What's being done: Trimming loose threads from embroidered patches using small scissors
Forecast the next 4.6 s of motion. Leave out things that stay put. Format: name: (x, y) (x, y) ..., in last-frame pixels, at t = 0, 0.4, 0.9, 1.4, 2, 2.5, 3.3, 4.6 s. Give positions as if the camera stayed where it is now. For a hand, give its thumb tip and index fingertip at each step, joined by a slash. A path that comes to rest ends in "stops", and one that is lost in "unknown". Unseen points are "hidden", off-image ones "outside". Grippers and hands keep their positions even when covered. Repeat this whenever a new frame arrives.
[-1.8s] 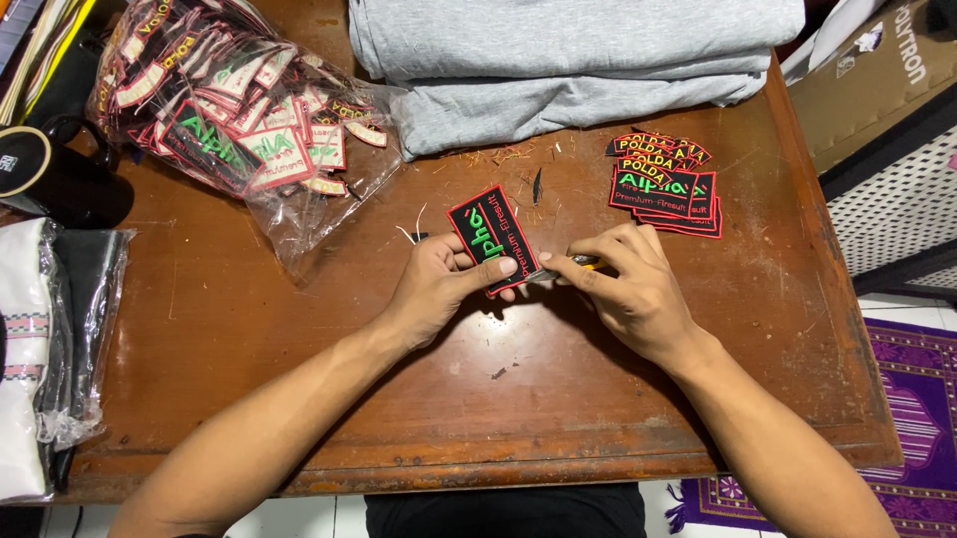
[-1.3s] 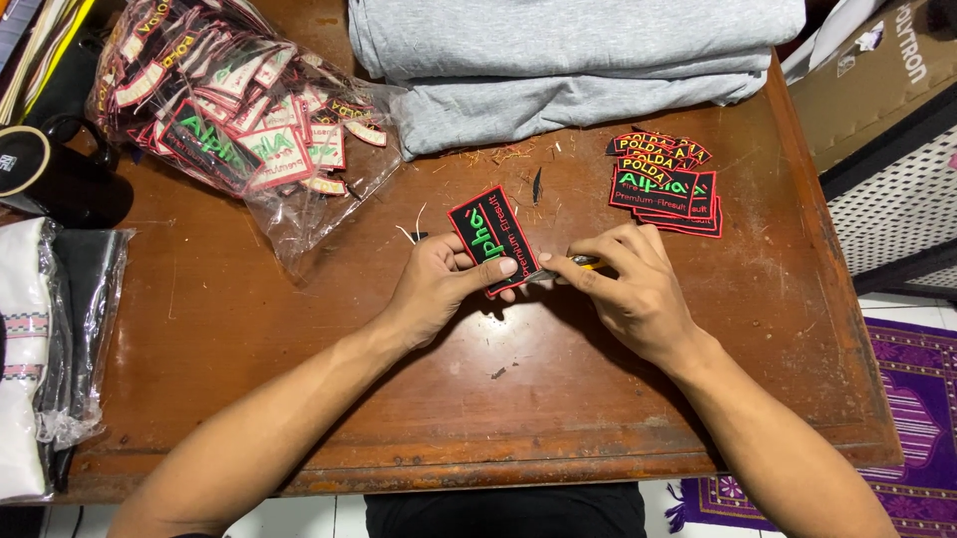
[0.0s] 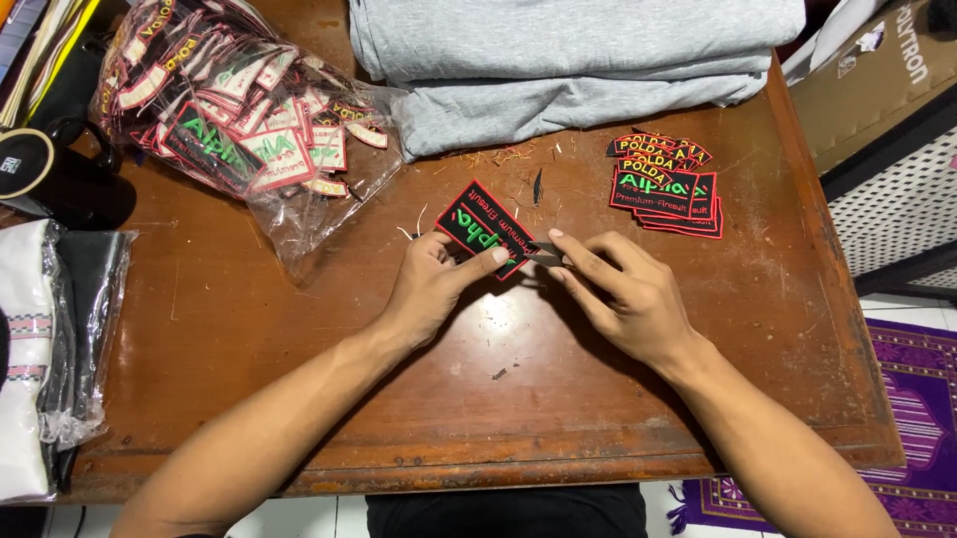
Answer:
black Alpha embroidered patch with red border: (486, 230) (481, 236) (485, 239) (480, 237) (487, 237) (490, 249) (479, 244) (482, 254)
left hand: (510, 255)/(508, 238) (506, 254)/(497, 232) (512, 259)/(503, 236) (504, 254)/(494, 237) (513, 249)/(502, 237) (515, 258)/(504, 246) (504, 247)/(494, 239) (497, 244)/(499, 212)

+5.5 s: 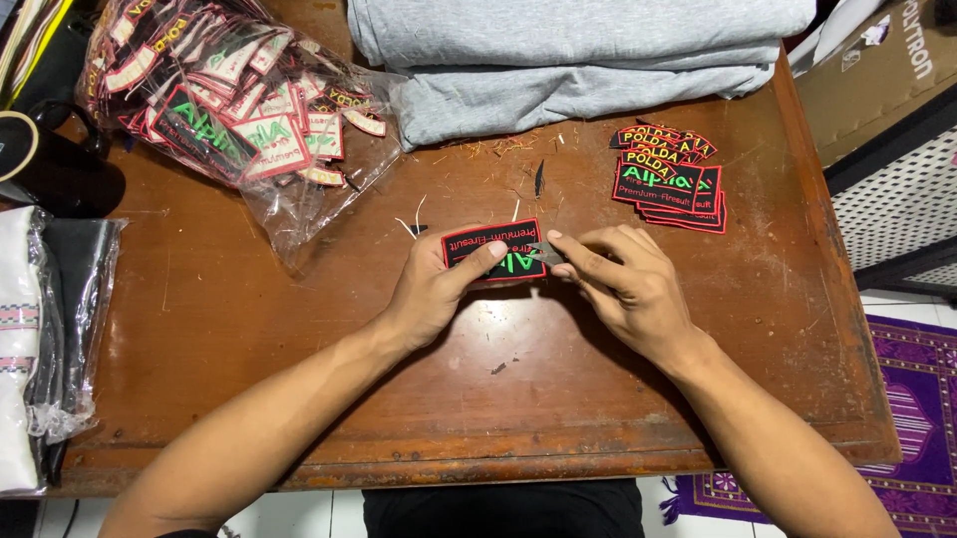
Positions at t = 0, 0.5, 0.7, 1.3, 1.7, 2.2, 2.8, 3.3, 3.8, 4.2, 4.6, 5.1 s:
black Alpha embroidered patch with red border: (492, 253) (494, 256) (496, 254) (491, 250) (497, 259) (498, 261) (498, 262) (489, 251) (513, 238) (524, 256) stops
yellow-handled thread snips: (565, 257) (564, 258) (566, 257) (574, 252) (574, 254) (574, 256) (580, 248) (593, 248) (577, 254) (566, 259) (570, 248) (573, 243)
left hand: (506, 245)/(519, 239) (509, 247)/(523, 245) (509, 244)/(522, 243) (505, 239)/(518, 235) (514, 250)/(527, 243) (514, 250)/(530, 242) (512, 251)/(527, 241) (487, 234)/(495, 228) (488, 226)/(491, 207) (512, 267)/(512, 233) (512, 259)/(515, 246) (514, 262)/(522, 242)
right hand: (560, 268)/(550, 242) (562, 270)/(551, 245) (566, 263)/(553, 245) (563, 264)/(560, 217) (557, 262)/(551, 229) (564, 261)/(557, 235) (569, 255)/(562, 225) (599, 229)/(576, 237) (563, 266)/(565, 228) (559, 268)/(553, 238) (564, 259)/(562, 228) (572, 257)/(572, 221)

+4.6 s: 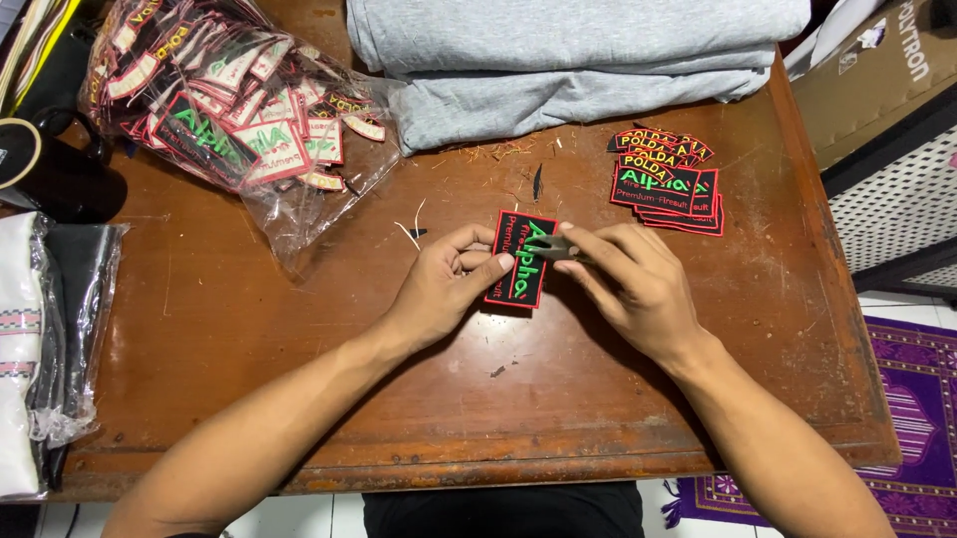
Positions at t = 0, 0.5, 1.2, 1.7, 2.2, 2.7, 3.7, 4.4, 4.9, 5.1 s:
left hand: (511, 262)/(514, 249) (512, 265)/(521, 246) (520, 268)/(534, 249) (518, 268)/(533, 250) (516, 267)/(526, 256) stops
right hand: (562, 262)/(560, 232) (570, 260)/(569, 224) (561, 266)/(549, 241) (562, 263)/(547, 244) (564, 269)/(550, 249) (561, 272)/(548, 252) (563, 258)/(552, 238) (582, 257)/(568, 237) (564, 263)/(547, 246) (564, 266)/(552, 241)

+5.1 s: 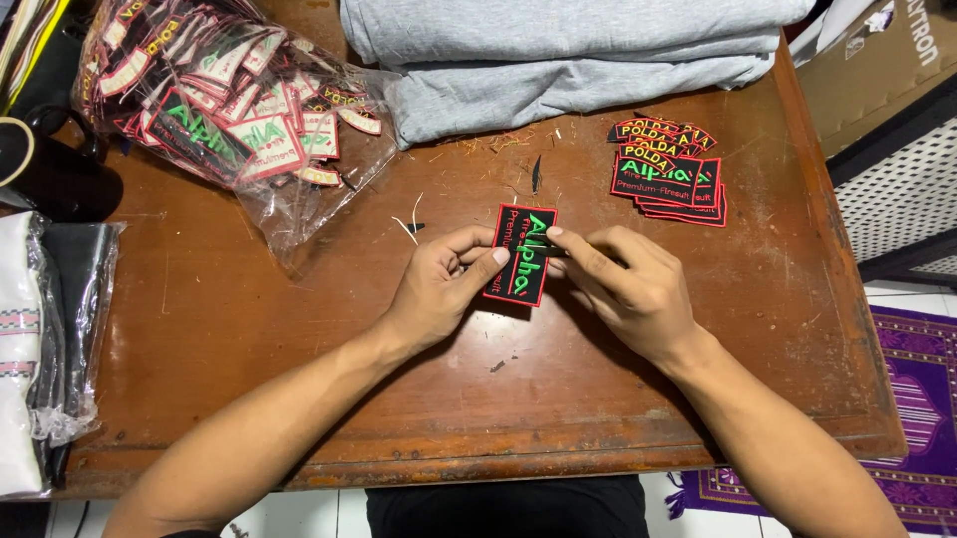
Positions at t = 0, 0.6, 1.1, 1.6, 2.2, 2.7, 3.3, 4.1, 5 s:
black Alpha embroidered patch with red border: (519, 256) (513, 247) (514, 246) (507, 237) (495, 221) (483, 224) (483, 222) stops
yellow-handled thread snips: (562, 253) (561, 242) (583, 212) (586, 215) (554, 261) (556, 255) (555, 252) (568, 253) (563, 255)
left hand: (509, 252)/(523, 243) (501, 244)/(514, 235) (501, 244)/(514, 233) (493, 235)/(504, 225) (483, 228)/(476, 209) (499, 242)/(485, 210) (498, 240)/(486, 211) (503, 245)/(493, 222) (498, 237)/(484, 213)
right hand: (563, 259)/(549, 234) (552, 253)/(548, 219) (587, 231)/(583, 194) (589, 232)/(585, 196) (557, 272)/(538, 246) (559, 268)/(543, 240) (552, 265)/(540, 236) (570, 262)/(542, 243) (562, 267)/(543, 241)

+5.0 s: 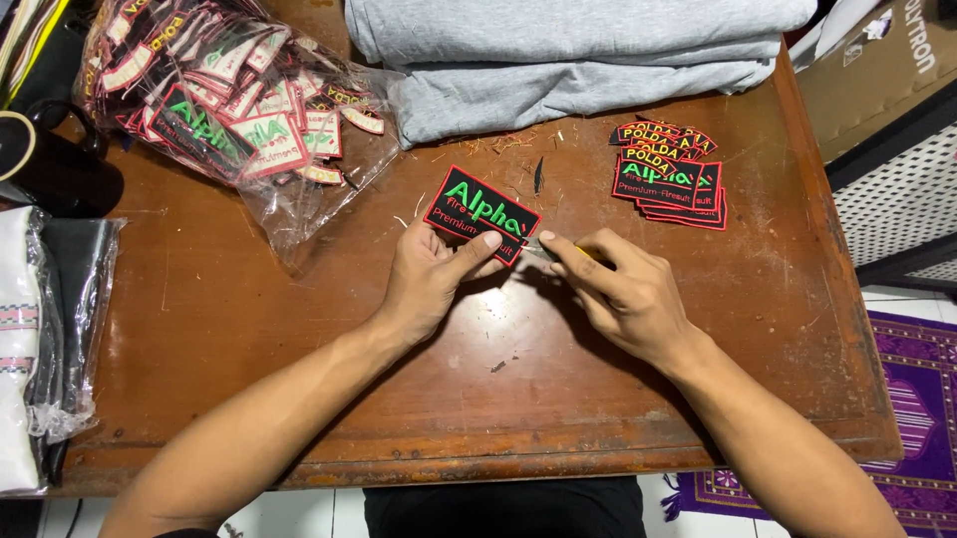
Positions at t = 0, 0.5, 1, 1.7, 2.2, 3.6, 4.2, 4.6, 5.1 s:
left hand: (500, 238)/(486, 214) (503, 238)/(488, 218) (509, 242)/(495, 222) (508, 243)/(493, 222) (492, 230)/(476, 216) (509, 243)/(503, 225) stops

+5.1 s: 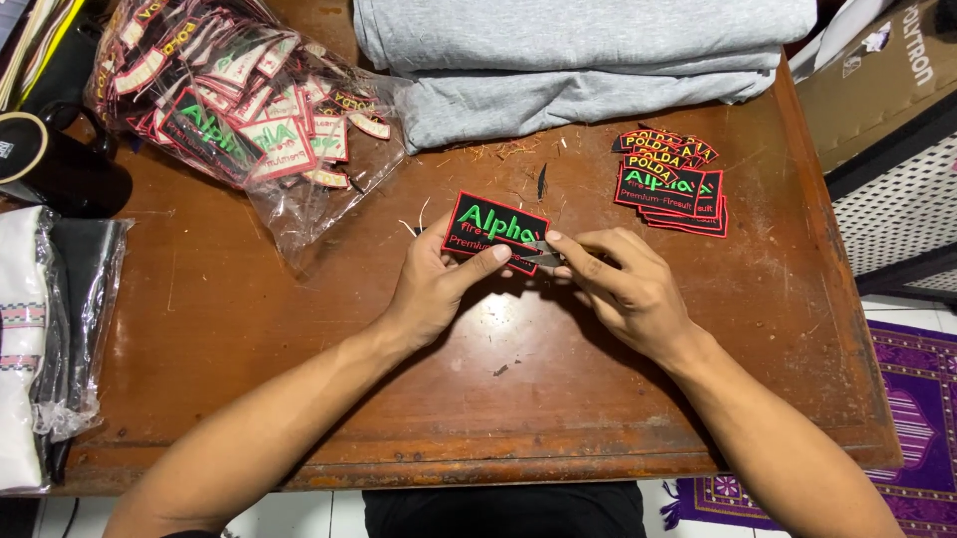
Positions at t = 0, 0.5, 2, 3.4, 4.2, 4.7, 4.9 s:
black Alpha embroidered patch with red border: (495, 235) (495, 236) (530, 273) (523, 264) (545, 257) (539, 271) (522, 251)
yellow-handled thread snips: (559, 257) (562, 256) (571, 248) (571, 235) (619, 251) (585, 274) (578, 286)
left hand: (509, 249)/(502, 231) (513, 253)/(506, 233) (534, 288)/(535, 251) (531, 280)/(529, 247) (520, 256)/(537, 266) (531, 276)/(529, 276) (515, 257)/(511, 254)
right hand: (561, 271)/(548, 239) (563, 268)/(549, 241) (570, 260)/(559, 237) (577, 255)/(568, 227) (584, 236)/(586, 238) (553, 271)/(560, 249) (545, 293)/(551, 248)

